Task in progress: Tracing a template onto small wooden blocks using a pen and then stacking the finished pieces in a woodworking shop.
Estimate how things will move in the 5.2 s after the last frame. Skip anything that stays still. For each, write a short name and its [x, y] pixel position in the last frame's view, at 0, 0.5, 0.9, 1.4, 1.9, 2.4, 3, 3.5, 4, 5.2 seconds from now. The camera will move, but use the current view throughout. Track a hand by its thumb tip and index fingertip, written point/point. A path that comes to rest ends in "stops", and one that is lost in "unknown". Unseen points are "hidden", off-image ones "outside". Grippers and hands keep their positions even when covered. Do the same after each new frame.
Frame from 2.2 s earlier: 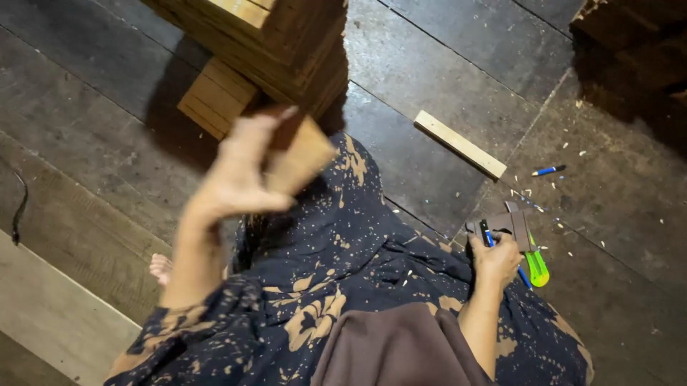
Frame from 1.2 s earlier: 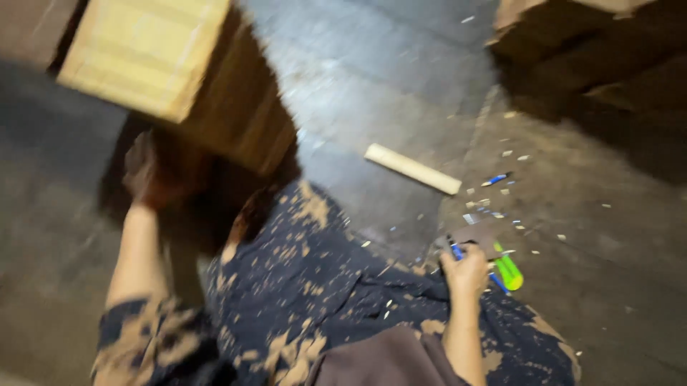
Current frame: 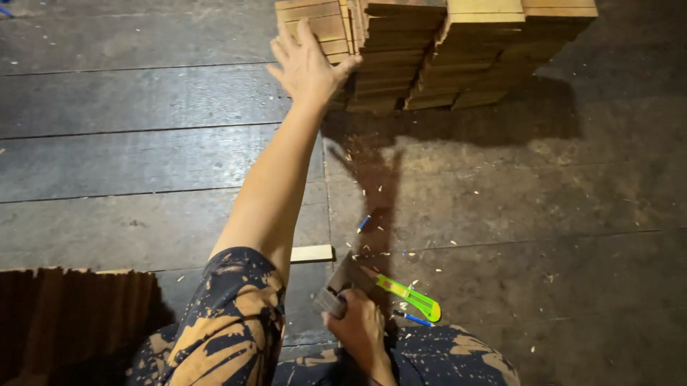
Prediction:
small grooved wooden block: [316, 28] [275, 58] [269, 294] [285, 308] [291, 300] [288, 304] [283, 306] [278, 310] stops
brown cutout template: [346, 284] [344, 281] [362, 275] [366, 278] [342, 281] [299, 297] [298, 296] [298, 295] [292, 302] [292, 302]
blue pencil with black end: [343, 295] [339, 293] [365, 286] [365, 287] [341, 296] [297, 315] [313, 311] [313, 310] [352, 288] [329, 356]
left hand: [360, 60]/[301, 22] [261, 92]/[283, 73] [285, 329]/[269, 284] [302, 348]/[289, 308] [300, 331]/[291, 298] [276, 315]/[273, 296] [292, 330]/[273, 291] [290, 331]/[279, 291] [294, 327]/[282, 288] [298, 331]/[282, 287]
right hand: [324, 316]/[340, 307] [326, 310]/[340, 300] [348, 301]/[364, 291] [348, 302]/[363, 292] [331, 314]/[340, 297] [300, 336]/[301, 309] [308, 328]/[318, 295] [308, 327]/[318, 295] [359, 286]/[348, 284] [318, 351]/[316, 352]

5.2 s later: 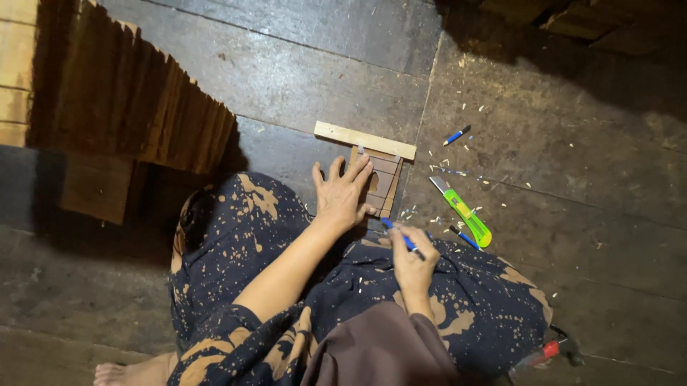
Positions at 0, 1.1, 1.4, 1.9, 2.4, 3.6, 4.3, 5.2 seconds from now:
blue pencil with black end: [403, 238] [373, 239] [353, 223] hidden hidden [344, 254] [410, 169] [396, 144]
left hand: [371, 210]/[368, 167] [370, 191]/[368, 166] [368, 139]/[371, 141] [371, 137]/[379, 112] [375, 137]/[381, 110] [372, 134]/[380, 113] [361, 199]/[361, 165] [352, 186]/[362, 164]
right hand: [392, 231]/[392, 231] [367, 234]/[362, 226] [349, 202]/[349, 199] [354, 178]/[352, 175] [350, 198]/[351, 186] [341, 243]/[338, 238] [396, 163]/[403, 157] [385, 145]/[386, 136]

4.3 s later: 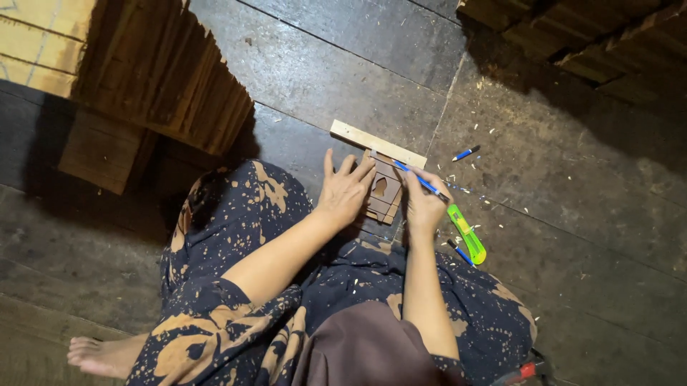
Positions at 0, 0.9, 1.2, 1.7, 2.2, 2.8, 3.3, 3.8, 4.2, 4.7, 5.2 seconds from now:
blue pencil with black end: [421, 181] [409, 155] [422, 155] [411, 162] [393, 206] [392, 208] [398, 206] [398, 200] [396, 205] [387, 184] [387, 190]
left hand: [367, 204]/[373, 170] [362, 190]/[374, 169] [362, 188]/[375, 169] [366, 186]/[376, 170] [367, 199]/[374, 168] [367, 199]/[373, 168] [367, 199]/[373, 168] [366, 199]/[372, 169] [367, 199]/[373, 168] [365, 196]/[373, 168] [367, 189]/[375, 169]
right hand: [408, 173]/[415, 168] [397, 154]/[400, 146] [411, 156]/[411, 149] [410, 165]/[406, 164] [390, 198]/[388, 196] [383, 200]/[382, 198] [387, 197]/[387, 197] [386, 198]/[388, 195] [386, 204]/[384, 199] [379, 200]/[376, 193] [375, 198]/[374, 198]

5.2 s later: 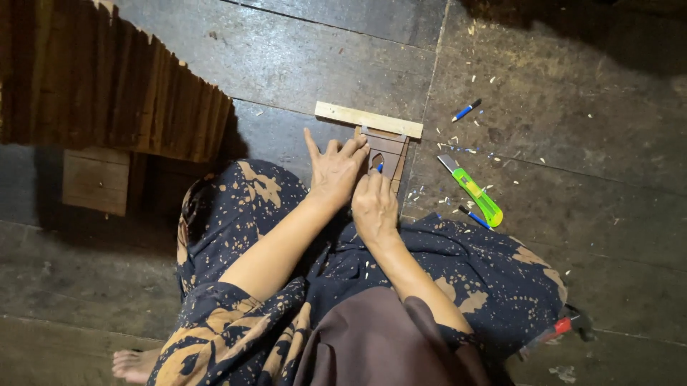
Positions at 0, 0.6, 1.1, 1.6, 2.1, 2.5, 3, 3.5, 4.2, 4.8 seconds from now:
blue pencil with black end: [380, 169] [380, 172] [380, 174] [385, 156] [390, 138] [401, 143] [404, 188] [373, 228] [370, 231] [397, 228]
right hand: [368, 180]/[368, 179] [364, 180]/[363, 186] [364, 186]/[362, 190] [364, 161]/[370, 163] [380, 150]/[379, 156] [386, 151]/[385, 154] [393, 183]/[390, 182] [366, 214]/[362, 209] [363, 215]/[358, 208] [386, 216]/[383, 214]

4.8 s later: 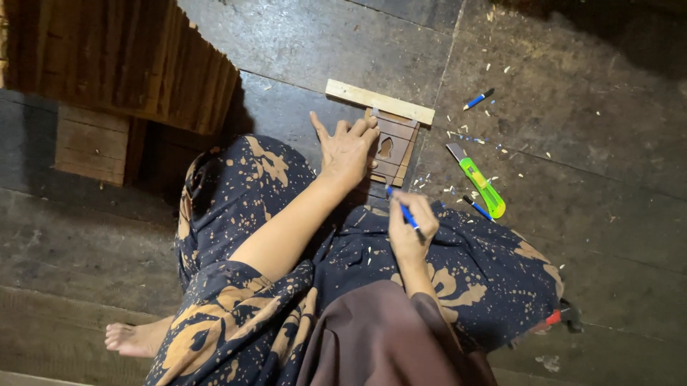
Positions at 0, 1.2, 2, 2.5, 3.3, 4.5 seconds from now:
small grooved wooden block: [386, 147] [388, 148] [391, 151] [280, 182] [92, 132] [92, 148]
brown cutout template: [386, 147] [388, 148] [444, 165] [447, 158] [447, 157] [456, 156]
blue pencil with black end: [406, 213] [414, 165] [442, 179] [446, 174] [445, 175] [433, 169]
left hand: [370, 165]/[377, 131] [368, 163]/[379, 133] [410, 183]/[392, 131] [287, 226]/[285, 152] [133, 164]/[63, 100] outside
right hand: [396, 201]/[392, 198] [404, 157]/[399, 145] [425, 191]/[443, 179] [427, 182]/[446, 169] [427, 182]/[439, 172] [427, 182]/[440, 177]

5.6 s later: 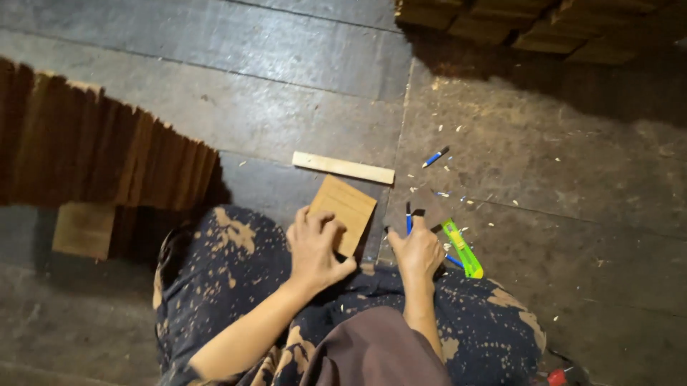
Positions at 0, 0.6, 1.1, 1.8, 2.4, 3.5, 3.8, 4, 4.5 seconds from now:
brown cutout template: [416, 213] [373, 212] [348, 209] stops
blue pencil with black end: [409, 219] [365, 228] [347, 227] [364, 224] [416, 223] [377, 254] [391, 250] [395, 216] [376, 262]
left hand: [349, 259]/[341, 233] [343, 241]/[339, 208] [321, 232]/[328, 202] [338, 230]/[335, 196] [344, 242]/[345, 203] stops
right hand: [393, 231]/[412, 221] [357, 245]/[369, 226] [343, 245]/[353, 222] [351, 238]/[367, 225] [416, 209]/[411, 212] [368, 250]/[367, 250] [379, 244]/[382, 238] [386, 206]/[390, 201] [362, 254]/[363, 250]

